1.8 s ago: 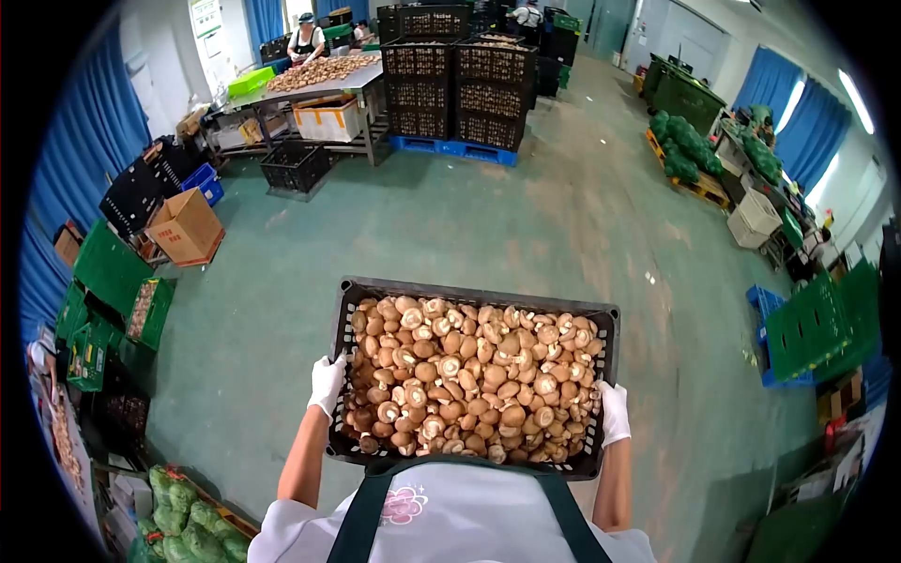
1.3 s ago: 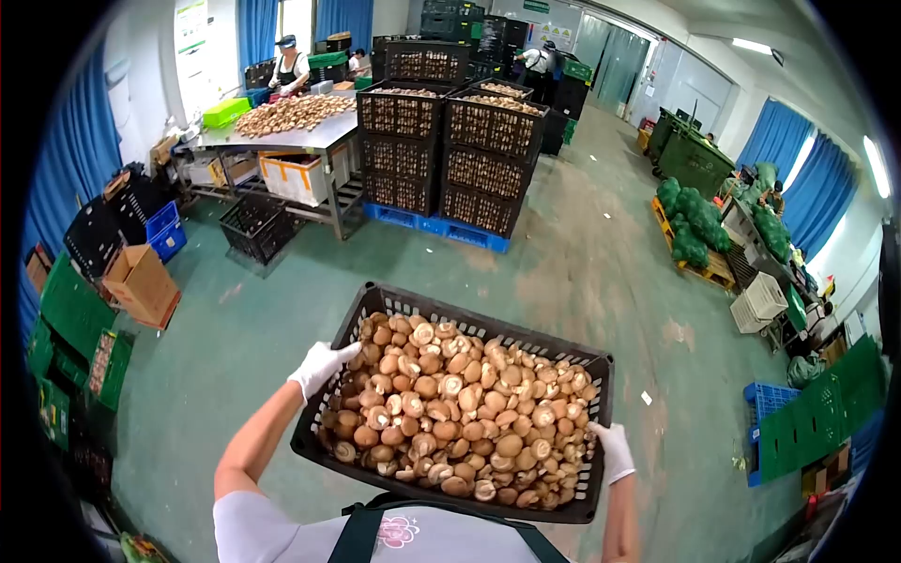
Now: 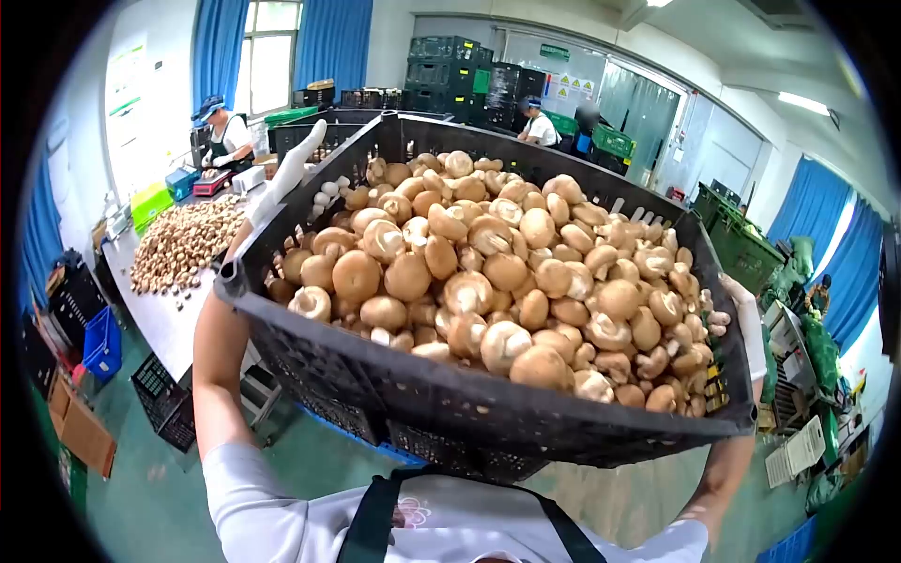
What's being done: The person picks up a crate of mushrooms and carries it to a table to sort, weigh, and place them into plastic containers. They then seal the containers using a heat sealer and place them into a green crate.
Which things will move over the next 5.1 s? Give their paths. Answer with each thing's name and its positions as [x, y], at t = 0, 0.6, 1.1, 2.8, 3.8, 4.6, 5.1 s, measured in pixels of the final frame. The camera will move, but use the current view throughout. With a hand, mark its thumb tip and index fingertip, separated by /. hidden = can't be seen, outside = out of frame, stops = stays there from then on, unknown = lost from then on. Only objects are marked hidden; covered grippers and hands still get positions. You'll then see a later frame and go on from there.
black crate full of mushrooms: [486, 289] [476, 285] [498, 308] hidden hidden hidden hidden
left hand: [322, 119]/[339, 180] [350, 168]/[355, 196] [241, 189]/[247, 172] unknown
right hand: [723, 273]/[715, 283] [714, 261]/[704, 272] [704, 514]/[712, 524] unknown

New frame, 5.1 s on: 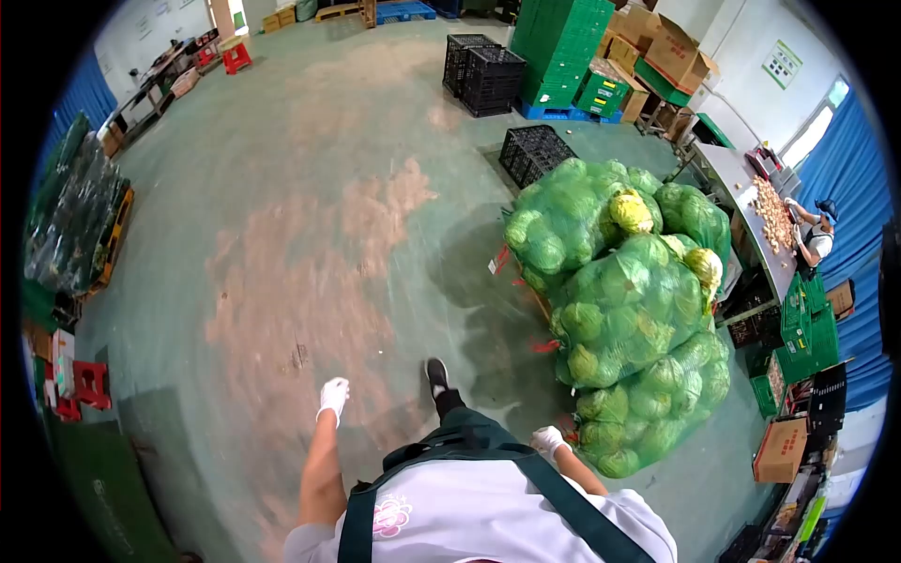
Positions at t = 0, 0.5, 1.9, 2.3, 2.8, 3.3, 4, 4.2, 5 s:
empty black plastic crate: [538, 155] [538, 155] [538, 155] [538, 155] [538, 155] [538, 155] [544, 156] [548, 149] [575, 85]
left hand: [345, 383]/[348, 386] [323, 352]/[322, 355] [477, 84]/[474, 86] [517, 72]/[515, 73] [514, 96]/[514, 95] [527, 103]/[524, 105] [537, 110]/[533, 109] [555, 103]/[550, 103] [607, 64]/[606, 65]
right hand: [532, 434]/[528, 441] [465, 256]/[466, 263] [519, 93]/[518, 100] [472, 103]/[467, 106] [476, 110]/[472, 114] [468, 106]/[463, 106] [472, 99]/[467, 99] [494, 89]/[489, 90] [494, 109]/[495, 113]

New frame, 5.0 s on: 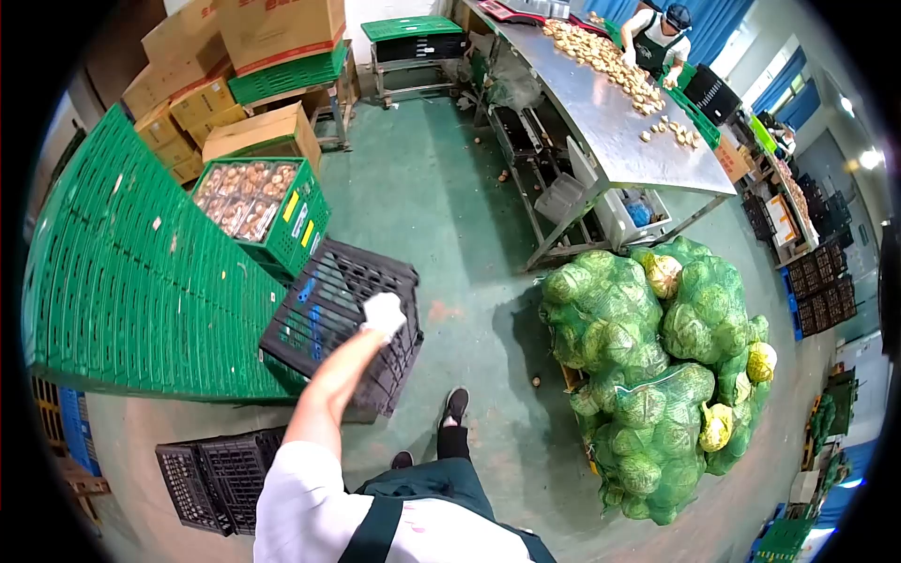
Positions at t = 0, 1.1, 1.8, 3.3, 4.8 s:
empty black plastic crate: [342, 327] [479, 216] stops
left hand: [395, 312]/[392, 310] [487, 203]/[489, 202] [352, 135]/[354, 140] [462, 80]/[459, 84] [507, 100]/[510, 99]
right hand: [500, 537]/[499, 532] [517, 369]/[512, 373] [460, 260]/[456, 268] [463, 127]/[463, 129] [557, 148]/[563, 153]

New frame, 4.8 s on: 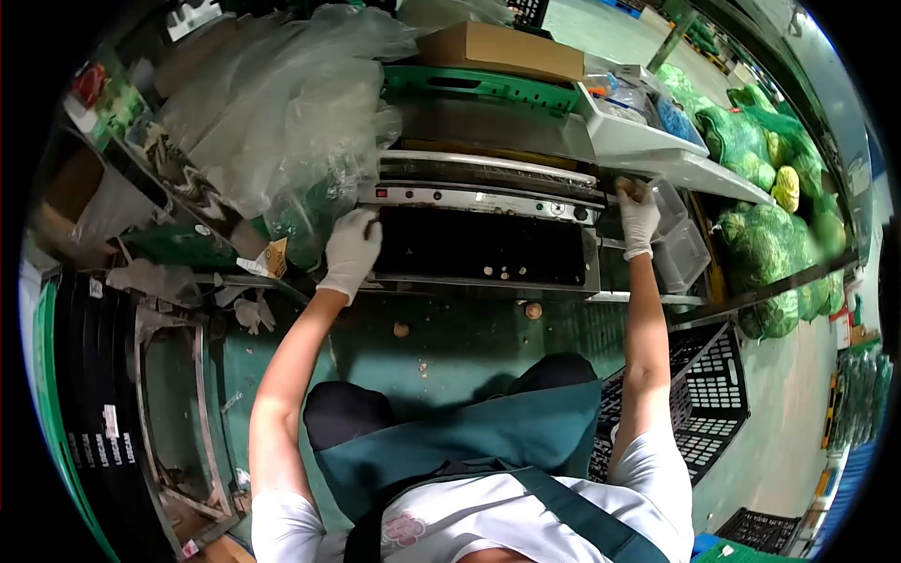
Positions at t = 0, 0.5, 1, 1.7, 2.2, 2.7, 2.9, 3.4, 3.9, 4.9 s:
steel film wrapping heat sealer: [481, 208] [484, 201] [485, 197] [488, 215] [492, 219] [491, 218] [490, 221] [492, 281] [551, 395] hidden
left hand: [376, 223]/[371, 212] [356, 207]/[375, 208] [355, 198]/[376, 200] [360, 230]/[378, 235] [311, 197]/[321, 187] [308, 191]/[320, 180] [307, 190]/[319, 179] [296, 173]/[317, 168] [289, 223]/[327, 240] unknown
right hand: [618, 187]/[632, 182] [589, 244]/[579, 246] [595, 244]/[581, 247] [591, 267]/[577, 269] [589, 279]/[587, 278] [590, 264]/[583, 270] [586, 270]/[575, 269] [610, 285]/[597, 283] [694, 400]/[677, 400] unknown

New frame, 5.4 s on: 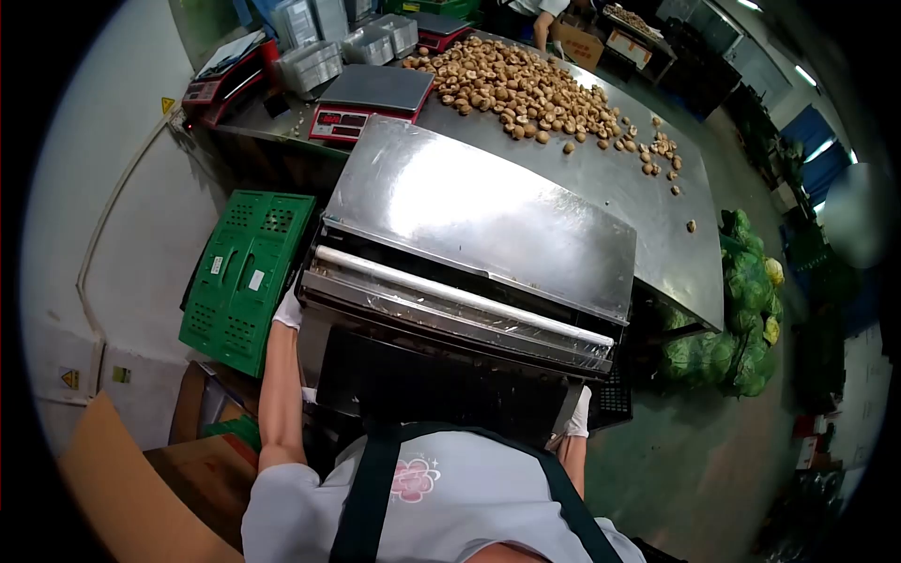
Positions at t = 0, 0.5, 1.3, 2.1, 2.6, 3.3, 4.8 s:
steel film wrapping heat sealer: [465, 289] [523, 239] [518, 193] stops
left hand: [293, 260]/[308, 267] [401, 207]/[408, 219] [402, 142]/[402, 146] [468, 236]/[472, 204] [390, 288]/[391, 283] [396, 272]/[398, 269] [365, 162]/[368, 165]
right hand: [573, 375]/[567, 376] [606, 314]/[603, 316] [595, 265]/[591, 267] [488, 231]/[503, 209] [439, 181]/[441, 170] [618, 283]/[622, 288] [608, 296]/[604, 293]

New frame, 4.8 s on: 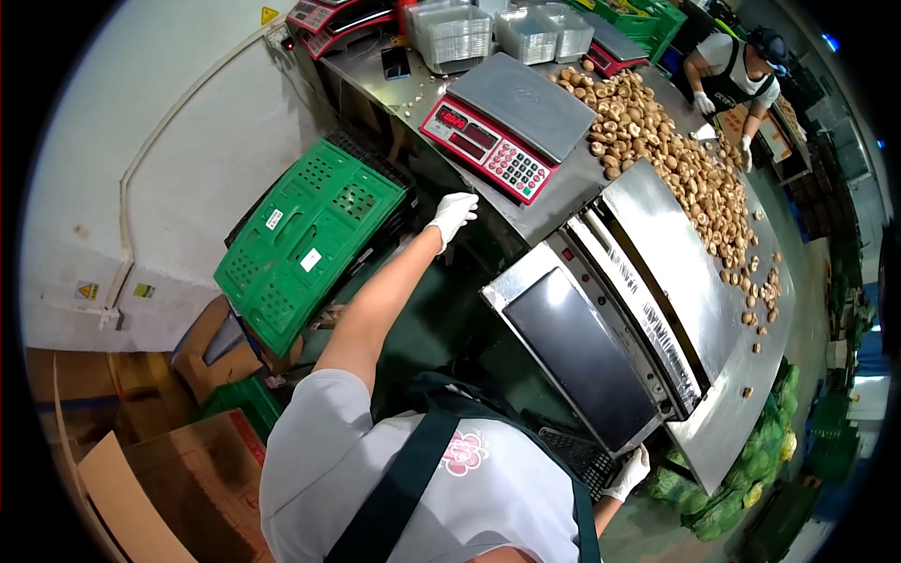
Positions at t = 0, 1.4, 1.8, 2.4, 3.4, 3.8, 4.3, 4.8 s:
steel film wrapping heat sealer: [619, 310] [623, 292] [633, 277] stops
red digital scale with steel tray: [510, 124] [510, 124] [510, 124] [511, 129] [560, 73] [740, 257] [740, 438] [699, 417]
left hand: [476, 199]/[478, 201] [565, 254]/[565, 214] [499, 168]/[499, 157] [464, 64]/[470, 76] outside/[513, 19] [723, 122]/[720, 142] [765, 404]/[758, 406] [719, 380]/[713, 380]
right hand: [637, 448]/[636, 441] [642, 444]/[639, 437] [691, 448]/[686, 452] [594, 139]/[602, 156] [636, 84]/[629, 92] [808, 313]/[785, 310] [765, 480]/[757, 469] [731, 452]/[720, 443]

